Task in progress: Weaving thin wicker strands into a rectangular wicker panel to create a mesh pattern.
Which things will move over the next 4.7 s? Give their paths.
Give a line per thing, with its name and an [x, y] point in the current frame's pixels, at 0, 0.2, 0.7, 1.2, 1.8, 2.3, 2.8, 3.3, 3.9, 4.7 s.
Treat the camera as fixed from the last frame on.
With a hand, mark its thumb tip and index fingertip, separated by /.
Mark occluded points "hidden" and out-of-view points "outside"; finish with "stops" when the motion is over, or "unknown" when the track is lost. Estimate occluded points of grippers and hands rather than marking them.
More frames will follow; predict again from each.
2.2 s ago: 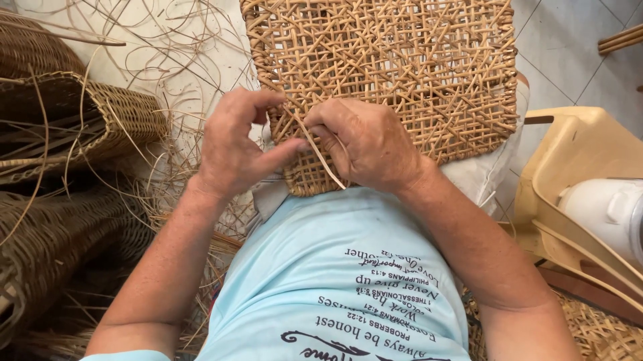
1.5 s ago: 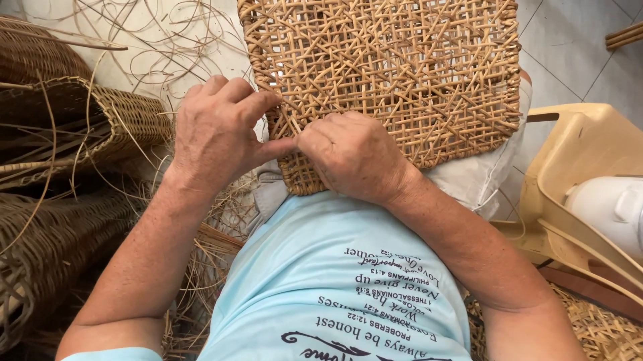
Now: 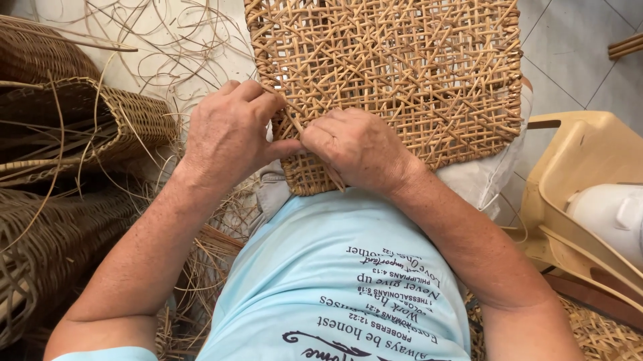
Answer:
rectangular woven wicker panel: [390, 75] [389, 75] [389, 76] [389, 76] [391, 75] [391, 77] [390, 75] [387, 75] [383, 73] [374, 72]
thin wicker strand: [332, 174] [331, 174] [332, 176] [318, 166] [322, 168] [323, 170] [322, 168] [328, 167] [321, 168] [334, 179]
left hand: [308, 152]/[278, 105] [302, 149]/[277, 109] [300, 149]/[274, 108] [300, 149]/[273, 109] [300, 151]/[274, 108] [302, 153]/[272, 101] [304, 152]/[277, 111] [301, 146]/[273, 117] [299, 141]/[275, 116] [295, 131]/[285, 103]
right hand: [308, 137]/[319, 148] [311, 140]/[321, 150] [315, 133]/[314, 144] [309, 127]/[310, 129] [300, 131]/[311, 137] [308, 129]/[314, 136] [321, 137]/[322, 138] [319, 127]/[317, 128] [310, 119]/[310, 122] [329, 131]/[331, 131]

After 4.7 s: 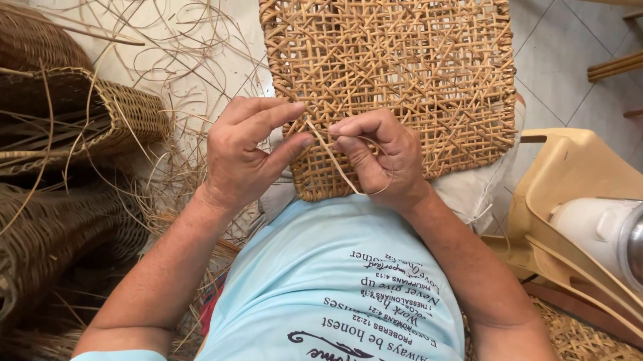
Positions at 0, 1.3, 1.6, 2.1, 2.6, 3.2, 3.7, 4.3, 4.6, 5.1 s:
thin wicker strand: [347, 180] [366, 137] [367, 112] [367, 111] [337, 172] [341, 188] [344, 187] [347, 187] [345, 187] [340, 187]
left hand: [309, 132]/[302, 104] [301, 146]/[267, 86] [301, 146]/[268, 86] [303, 145]/[272, 89] [302, 145]/[280, 98] [313, 144]/[289, 106] [292, 98]/[283, 104] [292, 106]/[285, 98] [297, 106]/[278, 112] [297, 92]/[276, 100]
right hand: [344, 133]/[346, 134] [328, 101]/[327, 102] [324, 91]/[326, 93] [324, 91]/[323, 93] [323, 119]/[321, 123] [316, 139]/[317, 144] [320, 137]/[315, 142] [315, 137]/[312, 140] [316, 137]/[314, 142] [316, 140]/[318, 143]

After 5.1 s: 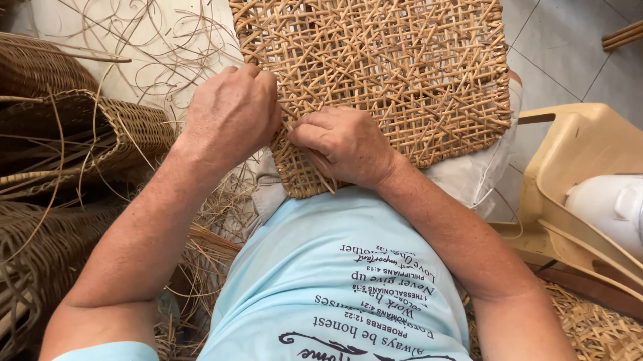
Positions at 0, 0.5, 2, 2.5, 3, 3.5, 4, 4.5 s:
thin wicker strand: [328, 185] [328, 178] [273, 111] [228, 82] [246, 71] [235, 80] [193, 68] [216, 46]
left hand: [278, 93]/[259, 103] [259, 93]/[252, 90] [261, 108]/[249, 104] [199, 78]/[191, 75] [250, 98]/[249, 72] [223, 71]/[230, 75] [162, 46]/[167, 51] [223, 51]/[238, 56]
right hand: [298, 139]/[300, 142] [292, 134]/[288, 135] [286, 127]/[283, 130] [277, 126]/[282, 123] [284, 123]/[285, 127] [278, 129]/[284, 127] [283, 125]/[291, 127] [266, 113]/[295, 124]

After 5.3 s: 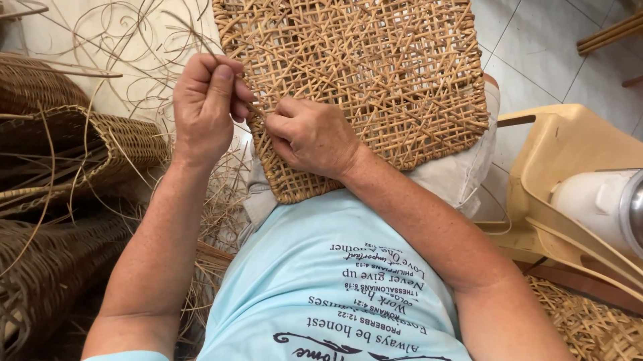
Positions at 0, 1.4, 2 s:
thin wicker strand: [216, 59] [210, 70] [199, 71]
left hand: [221, 63]/[233, 68] [210, 76]/[225, 109] [201, 78]/[213, 105]

